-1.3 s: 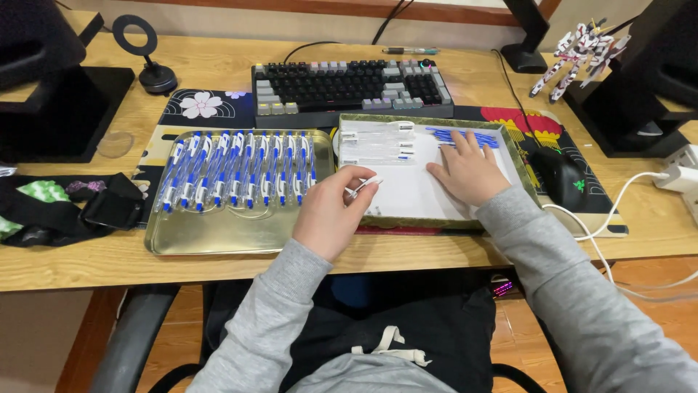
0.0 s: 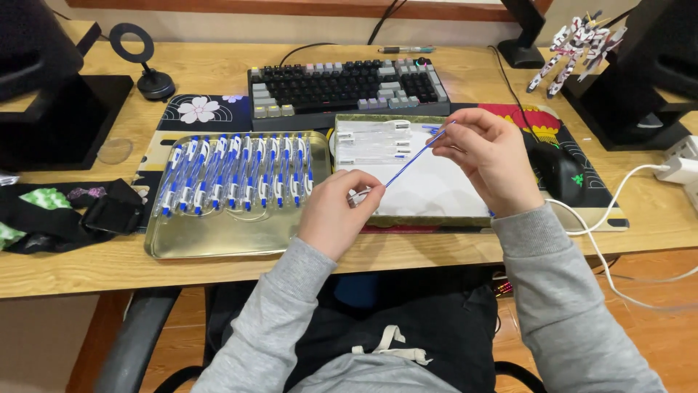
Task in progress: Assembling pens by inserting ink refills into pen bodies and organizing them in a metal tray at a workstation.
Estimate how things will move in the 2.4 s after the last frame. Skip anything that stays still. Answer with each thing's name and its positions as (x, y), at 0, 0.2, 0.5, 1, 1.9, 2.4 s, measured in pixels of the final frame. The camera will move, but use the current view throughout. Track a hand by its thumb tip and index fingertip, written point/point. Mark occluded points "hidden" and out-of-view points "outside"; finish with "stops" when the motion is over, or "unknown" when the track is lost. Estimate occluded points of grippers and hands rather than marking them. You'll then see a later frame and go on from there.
blue ink refill: (412, 160) (412, 159) (397, 177) hidden hidden hidden
blue pen tip piece: hidden hidden hidden hidden (496, 196) (409, 166)
left hand: (381, 190)/(381, 189) (380, 188)/(380, 186) (381, 187)/(382, 179) (379, 187)/(379, 181) (389, 189)/(391, 184) (392, 181)/(394, 174)
right hand: (448, 127)/(448, 118) (450, 126)/(450, 118) (429, 163)/(423, 151) (489, 196)/(485, 195) (491, 188)/(491, 186) (427, 158)/(421, 150)

